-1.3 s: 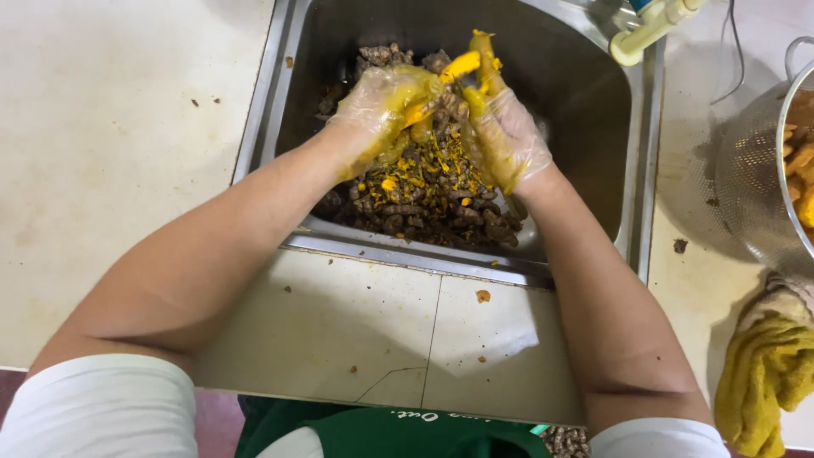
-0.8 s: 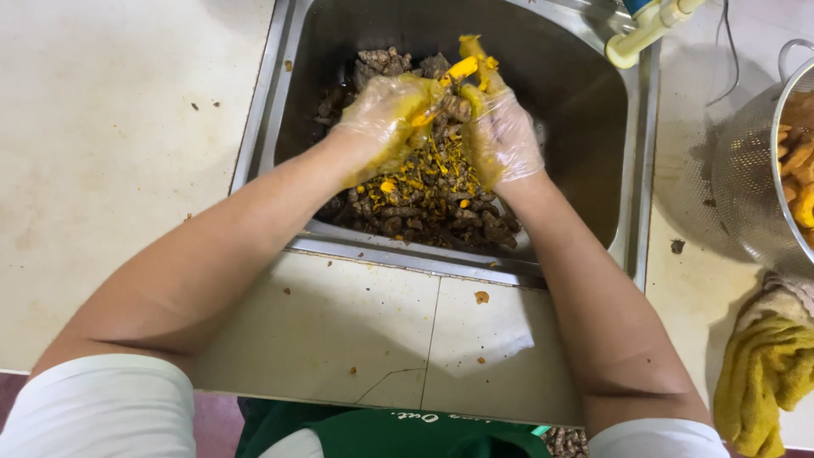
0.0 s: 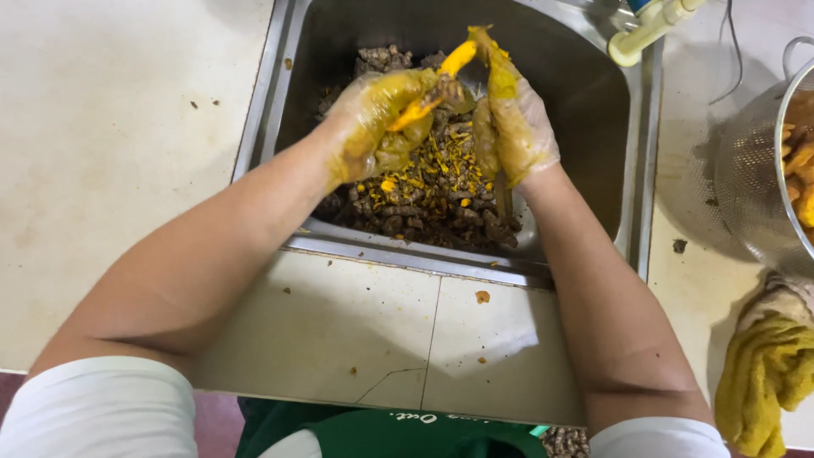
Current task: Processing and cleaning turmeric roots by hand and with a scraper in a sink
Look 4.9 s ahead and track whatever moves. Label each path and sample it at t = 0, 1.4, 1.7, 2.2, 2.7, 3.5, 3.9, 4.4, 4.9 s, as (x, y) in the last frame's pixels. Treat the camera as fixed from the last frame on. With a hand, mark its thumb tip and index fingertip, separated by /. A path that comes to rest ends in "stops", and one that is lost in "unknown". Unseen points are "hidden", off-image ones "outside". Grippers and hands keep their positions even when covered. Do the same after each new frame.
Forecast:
long, partly peeled turmeric root: (436, 89) (444, 93) (440, 84) (441, 94) (207, 138) (440, 113) (433, 108) (434, 107) (438, 112)
small wooden-handled scraping knife: (500, 172) hidden (470, 154) (477, 146) (351, 209) (488, 165) (493, 202) hidden hidden
left hand: (431, 84)/(445, 97) (443, 80)/(448, 129) (438, 74)/(429, 112) (433, 80)/(435, 124) (217, 131)/(217, 144) (432, 104)/(426, 77) (435, 91)/(430, 71) (426, 77)/(427, 71) (426, 79)/(430, 83)
right hand: (490, 76)/(480, 44) (490, 75)/(515, 21) (476, 80)/(457, 81) (477, 81)/(495, 30) (258, 135)/(240, 103) (488, 67)/(452, 65) (451, 111)/(451, 55) (444, 111)/(477, 44) (452, 107)/(469, 51)

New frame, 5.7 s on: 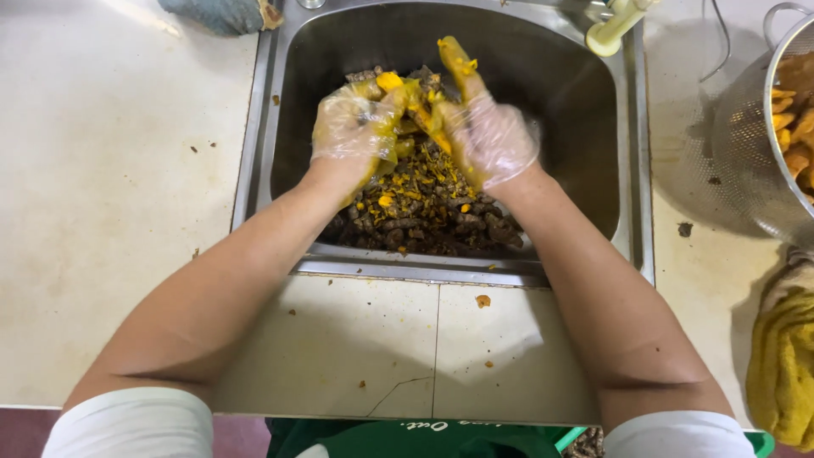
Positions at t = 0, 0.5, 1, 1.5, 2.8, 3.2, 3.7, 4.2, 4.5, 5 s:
long, partly peeled turmeric root: (417, 112) (431, 138) (415, 115) (428, 122) (395, 62) (426, 100) (397, 115) (366, 132) (377, 144) (388, 153)
small wooden-handled scraping knife: hidden hidden hidden hidden (495, 191) (502, 192) (487, 211) hidden hidden hidden
left hand: (400, 99)/(402, 94) (424, 130)/(423, 116) (411, 110)/(406, 101) (423, 132)/(428, 118) (408, 121)/(402, 87) (408, 131)/(411, 104) (345, 41)/(401, 86) (358, 84)/(376, 105) (375, 87)/(385, 102) (393, 93)/(411, 74)
right hand: (441, 109)/(452, 45) (434, 112)/(439, 95) (429, 117)/(435, 64) (440, 93)/(440, 125) (453, 104)/(445, 61) (461, 91)/(465, 47) (423, 142)/(430, 138) (399, 163)/(411, 164) (394, 163)/(415, 152) (410, 148)/(423, 142)

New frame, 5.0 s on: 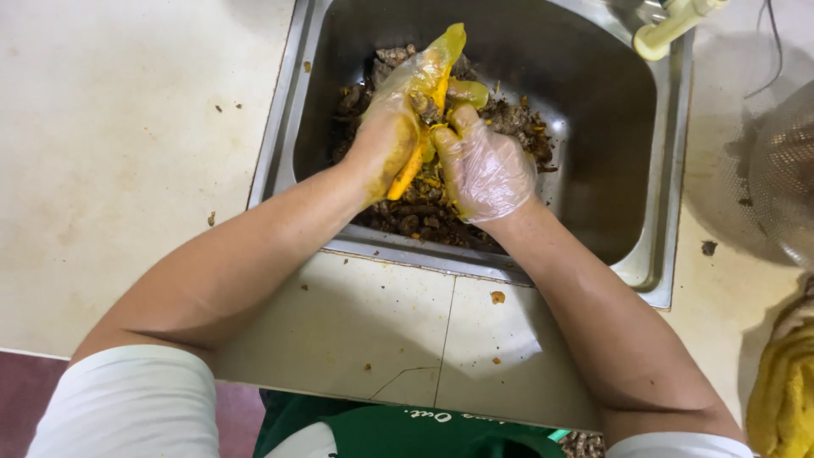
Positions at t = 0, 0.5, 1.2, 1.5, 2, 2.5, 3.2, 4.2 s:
long, partly peeled turmeric root: (421, 137) (408, 150) (397, 158) (393, 166) (401, 166) (400, 168) (403, 167) (415, 149)
left hand: (435, 75)/(455, 57) (455, 111)/(474, 90) (447, 127)/(449, 136) (419, 134)/(427, 151) (430, 132)/(438, 140) (434, 128)/(442, 145) (439, 130)/(444, 147) (440, 100)/(456, 105)
right hand: (443, 135)/(456, 130) (435, 152)/(453, 133) (435, 155)/(461, 115) (432, 163)/(417, 110) (449, 147)/(438, 114) (437, 154)/(433, 100) (446, 146)/(432, 104) (461, 94)/(453, 72)

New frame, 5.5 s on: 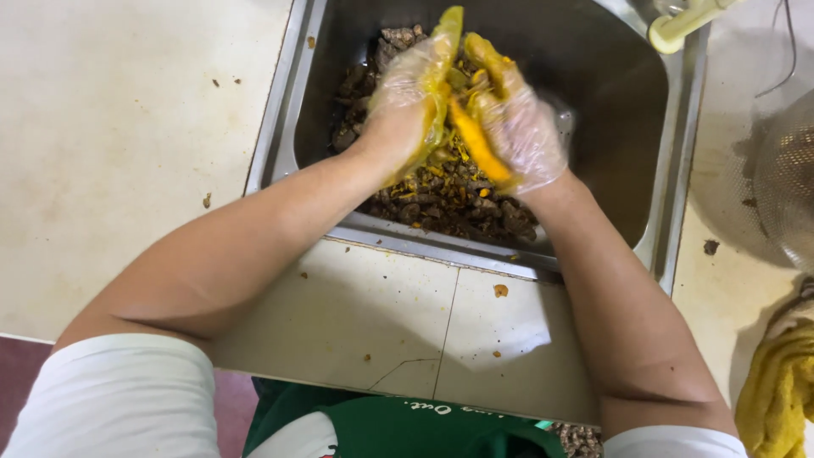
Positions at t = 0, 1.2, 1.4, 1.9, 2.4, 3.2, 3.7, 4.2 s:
long, partly peeled turmeric root: (471, 134) (467, 132) (451, 132) (449, 133) (461, 131) (475, 126) (468, 133) (464, 133)
left hand: (445, 67)/(445, 39) (436, 49)/(462, 64) (426, 50)/(439, 44) (439, 63)/(455, 62) (441, 50)/(459, 29) (452, 54)/(454, 52) (444, 61)/(453, 68) (461, 52)/(445, 76)
right hand: (460, 100)/(479, 46) (463, 93)/(464, 78) (477, 107)/(484, 54) (509, 76)/(501, 119) (479, 101)/(495, 44) (494, 47)/(498, 35) (475, 97)/(483, 65) (461, 111)/(469, 53)

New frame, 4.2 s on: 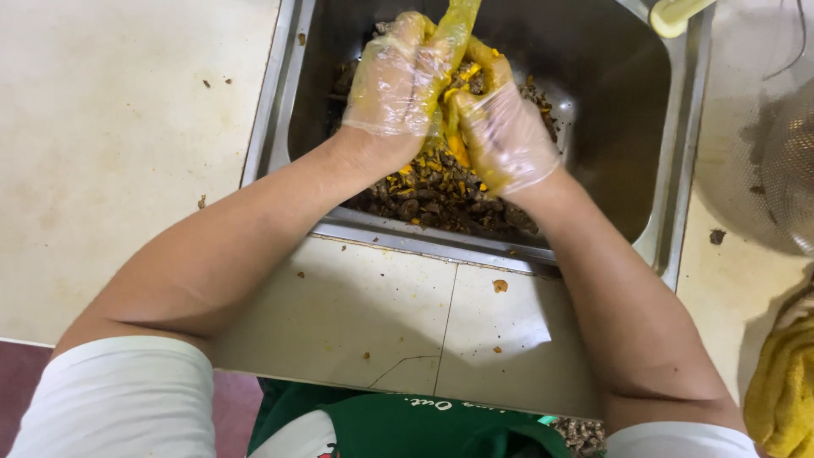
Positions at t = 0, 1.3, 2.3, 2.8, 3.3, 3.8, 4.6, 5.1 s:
long, partly peeled turmeric root: (455, 125) (465, 86) (448, 82) (446, 86) (446, 91) (448, 75) (462, 64) (451, 84)
small wooden-handled scraping knife: hidden (510, 184) (535, 194) hidden hidden hidden hidden hidden
left hand: (448, 41)/(434, 66) (397, 29)/(411, 25) (461, 56)/(439, 83) (444, 55)/(454, 67) (437, 76)/(457, 82) (445, 58)/(458, 71) (438, 59)/(447, 86) (465, 48)/(436, 88)
right hand: (452, 102)/(460, 42) (484, 70)/(484, 83) (468, 134)/(453, 123) (457, 119)/(457, 104) (459, 125)/(447, 119) (488, 97)/(497, 126) (497, 69)/(491, 84) (464, 113)/(478, 128)

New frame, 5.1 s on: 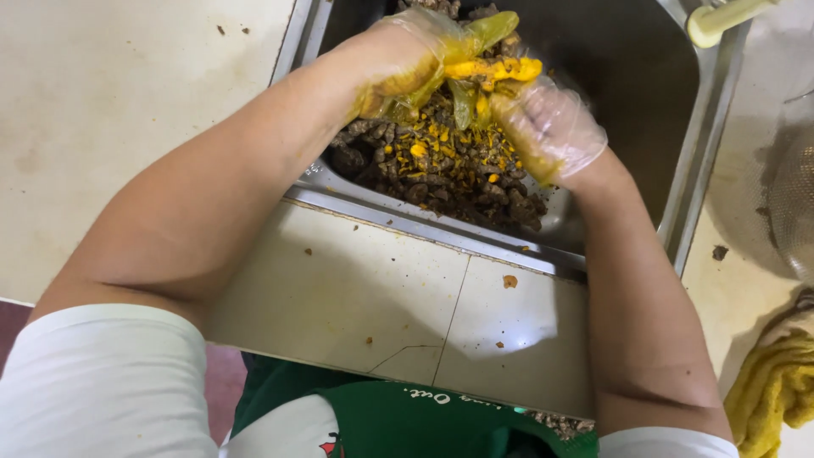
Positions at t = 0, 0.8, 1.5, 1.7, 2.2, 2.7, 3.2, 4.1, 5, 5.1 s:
long, partly peeled turmeric root: (492, 70) (498, 66) (515, 54) (506, 63) (514, 55) (524, 47) (529, 41) (520, 37) (534, 46) (537, 50)
left hand: (518, 33)/(472, 72) (491, 40)/(470, 70) (511, 54)/(504, 64) (486, 49)/(491, 67) (508, 28)/(495, 69) (488, 37)/(499, 44) (494, 43)/(503, 51) (499, 44)/(508, 42) (520, 66)/(530, 48) (515, 71)/(524, 52)
right hand: (497, 102)/(506, 121) (498, 95)/(520, 114) (518, 76)/(521, 100) (507, 94)/(526, 99) (513, 72)/(518, 107) (510, 72)/(509, 89) (593, 29)/(569, 89) (544, 48)/(552, 2) (564, 45)/outside (574, 43)/outside

